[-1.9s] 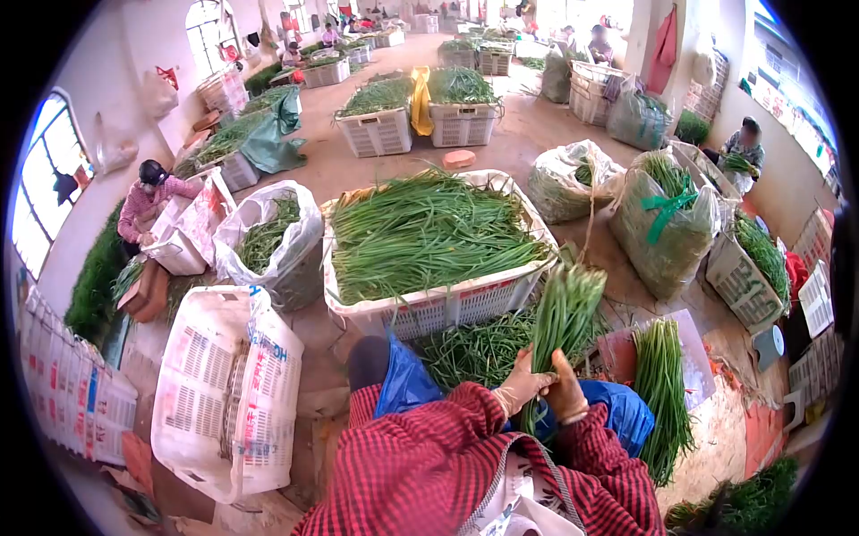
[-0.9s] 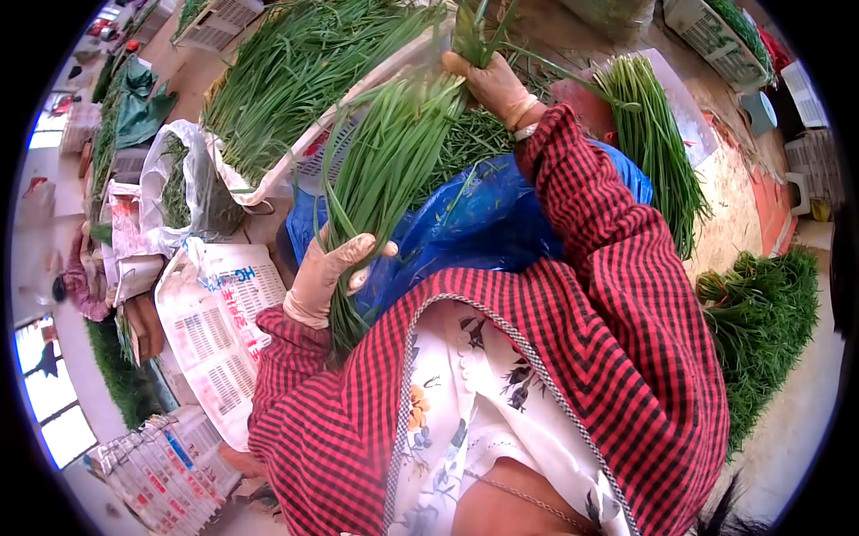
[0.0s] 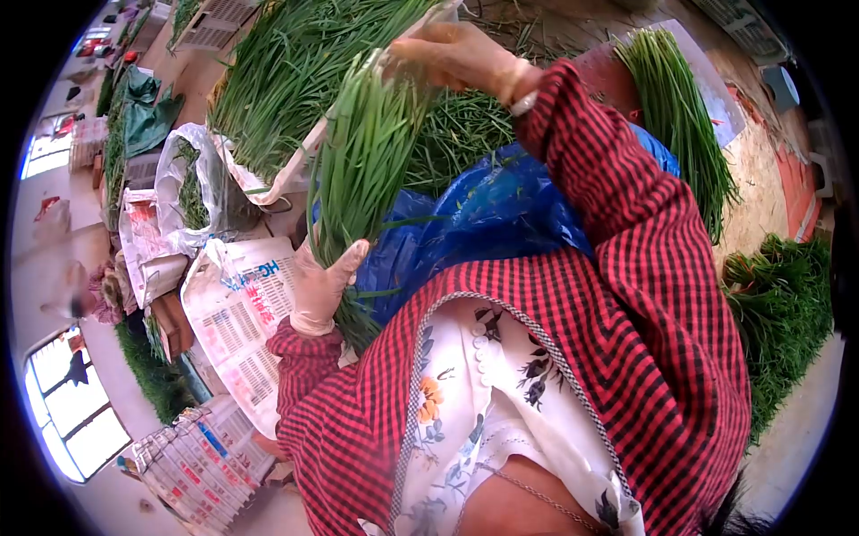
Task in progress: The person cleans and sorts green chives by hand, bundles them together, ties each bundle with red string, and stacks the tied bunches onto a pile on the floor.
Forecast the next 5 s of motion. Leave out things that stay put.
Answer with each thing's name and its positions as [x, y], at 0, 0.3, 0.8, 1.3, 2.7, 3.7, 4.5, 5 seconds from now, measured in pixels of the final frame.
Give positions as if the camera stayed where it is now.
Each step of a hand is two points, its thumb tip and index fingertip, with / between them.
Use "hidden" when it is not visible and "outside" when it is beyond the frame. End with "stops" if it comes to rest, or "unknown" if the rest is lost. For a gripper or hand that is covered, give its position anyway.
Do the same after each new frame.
small bunch of green chives: [360, 174] [346, 186] [353, 202] [416, 226] [381, 199] [397, 182] [406, 172] [398, 189]
left hand: [363, 245]/[354, 226] [350, 254]/[341, 235] [347, 269]/[339, 237] [385, 295]/[383, 265] [351, 276]/[348, 260] [368, 265]/[360, 237] [364, 252]/[357, 222] [323, 258]/[342, 218]
right hand: [403, 47]/[409, 55] [481, 29]/[479, 35] [467, 44]/[468, 54] [390, 111]/[391, 111] [485, 99]/[479, 99] [474, 89]/[475, 76] [459, 111]/[453, 117] [485, 102]/[480, 82]

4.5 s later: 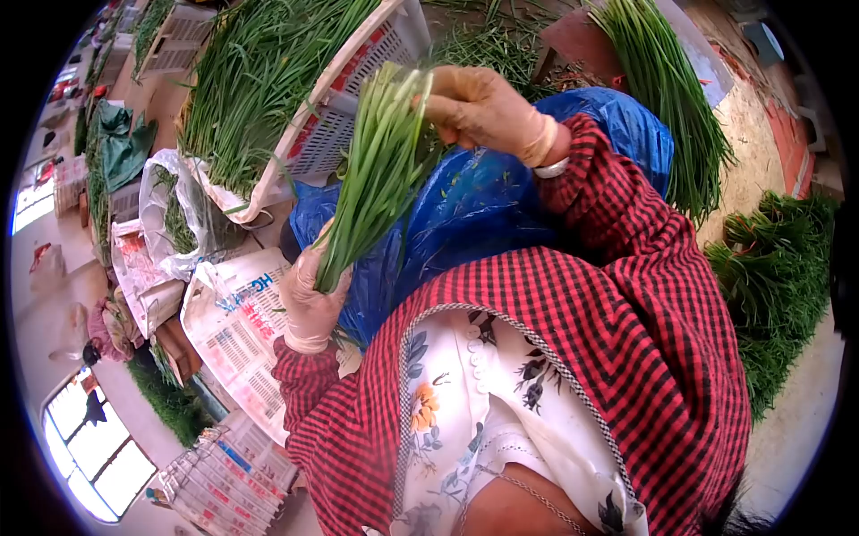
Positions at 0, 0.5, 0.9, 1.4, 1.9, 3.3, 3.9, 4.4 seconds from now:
small bunch of green chives: [376, 174] [369, 194] [368, 215] [357, 210] [373, 236] [388, 197] [340, 191] [341, 179]
left hand: [344, 264]/[332, 235] [304, 275]/[315, 234] [301, 272]/[314, 235] [293, 276]/[300, 238] [301, 280]/[317, 246] [356, 271]/[331, 224] [324, 255]/[345, 237] [320, 249]/[352, 243]
right hand: [419, 103]/[414, 110] [447, 89]/[440, 67] [408, 176]/[409, 167] [504, 62]/[497, 41] [417, 190]/[392, 172] [424, 120]/[410, 110] [485, 76]/[480, 44] [379, 70]/[377, 67]

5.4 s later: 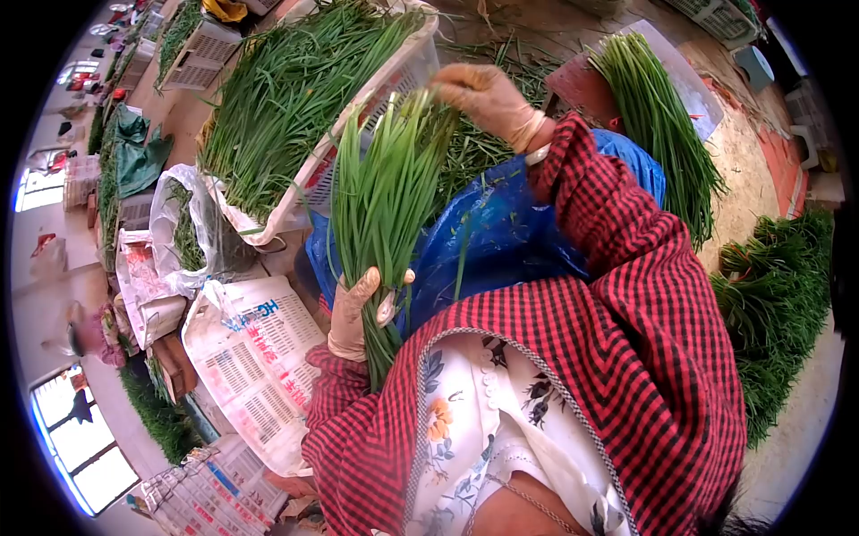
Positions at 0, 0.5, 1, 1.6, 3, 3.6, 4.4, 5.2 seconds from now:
small bunch of green chives: [383, 208] [340, 163] [427, 73] [437, 125] [401, 183] [309, 180] [364, 212] [371, 245]
left hand: [374, 269]/[392, 256] [348, 229]/[361, 205] [458, 160]/[473, 153] [351, 69]/[302, 13] [329, 119]/[349, 87] [207, 246]/[210, 227] [229, 254]/[241, 242] [234, 246]/[248, 235]
right hand: [434, 89]/[427, 89] [421, 169]/[401, 162] [407, 92]/[379, 89] [422, 163]/[420, 159] [400, 216]/[380, 194] [512, 90]/[502, 87] [451, 128]/[431, 110] [451, 115]/[442, 103]

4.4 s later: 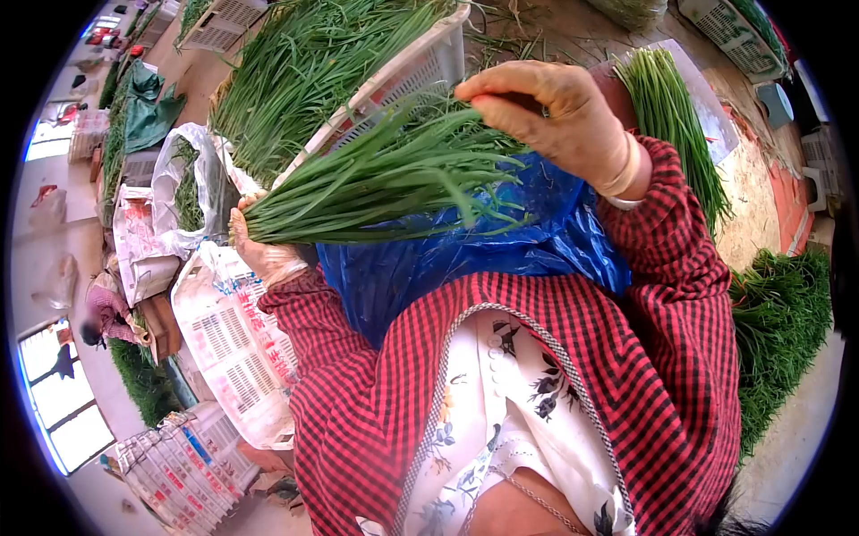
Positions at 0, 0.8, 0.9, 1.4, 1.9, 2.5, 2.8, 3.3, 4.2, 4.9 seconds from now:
small bunch of green chives: [376, 185] [381, 217] [381, 213] [370, 214] [362, 218] [358, 232] [361, 249] [299, 186] [314, 185] [350, 201]
left hand: [232, 212]/[245, 200] [238, 202]/[255, 192] [238, 203]/[253, 193] [242, 195]/[258, 184] [224, 233]/[235, 220] [222, 244]/[236, 230] [205, 279]/[214, 273] [223, 263]/[224, 245] [244, 257]/[233, 241] [248, 247]/[227, 241]
right hand: [487, 103]/[468, 84] [482, 96]/[474, 83] [494, 81]/[483, 65] [412, 200]/[416, 187] [556, 97]/[543, 92] [448, 211]/[442, 199] [468, 236]/[463, 230] [520, 118]/[518, 103] [518, 128]/[504, 118] [478, 120]/[463, 99]

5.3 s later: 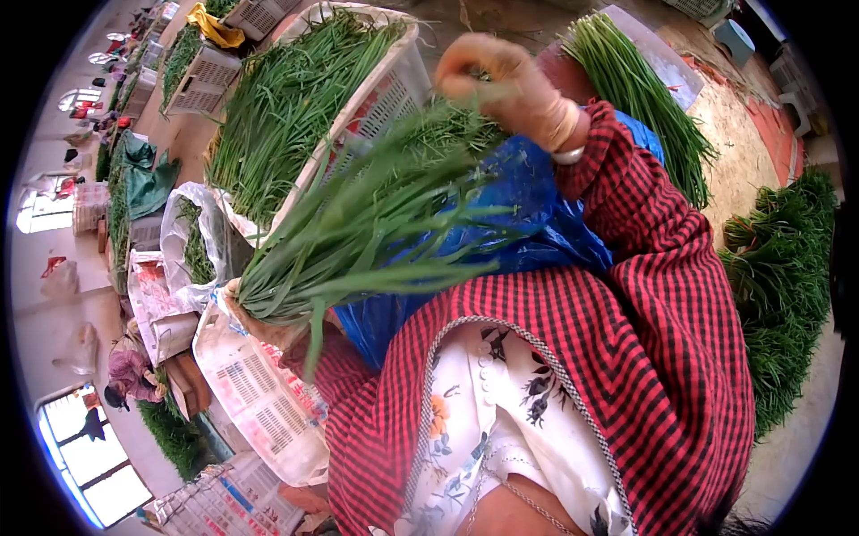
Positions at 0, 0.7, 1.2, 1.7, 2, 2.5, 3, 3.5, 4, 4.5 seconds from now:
small bunch of green chives: [362, 230] [327, 211] outside [635, 55] [626, 54] [648, 40] [653, 47] [649, 48] [671, 50] [721, 47]
large bundle of green chives: [640, 94] [640, 94] [640, 94] [637, 84] [630, 78] [650, 73] [650, 73] [650, 73] [647, 83] [659, 100]
left hand: [275, 278]/[239, 277] [188, 253]/[202, 227] outside [636, 83]/[599, 68] [635, 95]/[603, 70] [615, 20]/outside [630, 31]/[621, 4] [627, 27]/[627, 16] [637, 48]/[637, 46] [655, 62]/[635, 57]
right hand: [445, 88]/[443, 76] [461, 80]/[465, 5] outside [630, 54]/[626, 45] [616, 55]/[614, 47] [642, 40]/[635, 32] [642, 43]/[639, 32] [639, 50]/[639, 38] [658, 49]/[662, 38] [715, 45]/[716, 36]

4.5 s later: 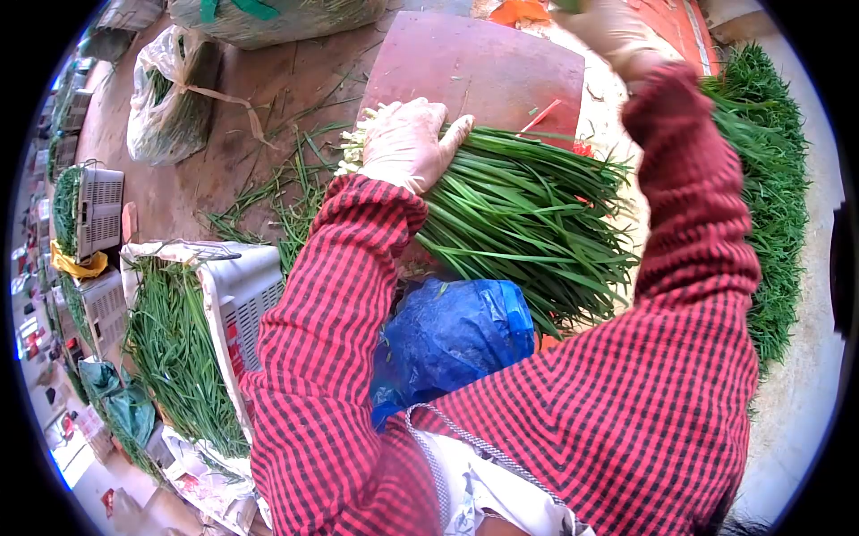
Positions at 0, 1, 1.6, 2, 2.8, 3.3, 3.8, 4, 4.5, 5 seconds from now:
small bunch of green chives: [570, 5] [501, 64] stops
large bundle of green chives: [497, 201] [497, 209] [448, 216] [448, 216] [448, 216] [442, 214] [442, 241] [449, 241] [454, 238] [448, 234]
red string: [542, 115] [515, 138] [496, 111] [503, 105] [424, 265] [429, 216] [428, 223] [433, 215] [425, 195] [419, 187]
left hand: [470, 124]/[440, 125] [465, 133]/[455, 115] [421, 273]/[402, 244] [419, 256]/[411, 249] [410, 270]/[416, 263] [427, 223]/[422, 224] [418, 226]/[424, 221] [422, 224]/[427, 221] [425, 201]/[423, 206] [425, 194]/[425, 204]
right hand: [561, 15]/outside [520, 131]/[523, 124] [500, 111]/[491, 114] [506, 102]/[503, 100] [451, 115]/[445, 112] [421, 170]/[424, 164] [420, 195]/[410, 182] [422, 191]/[410, 177] [429, 191]/[411, 176] [423, 184]/[417, 174]

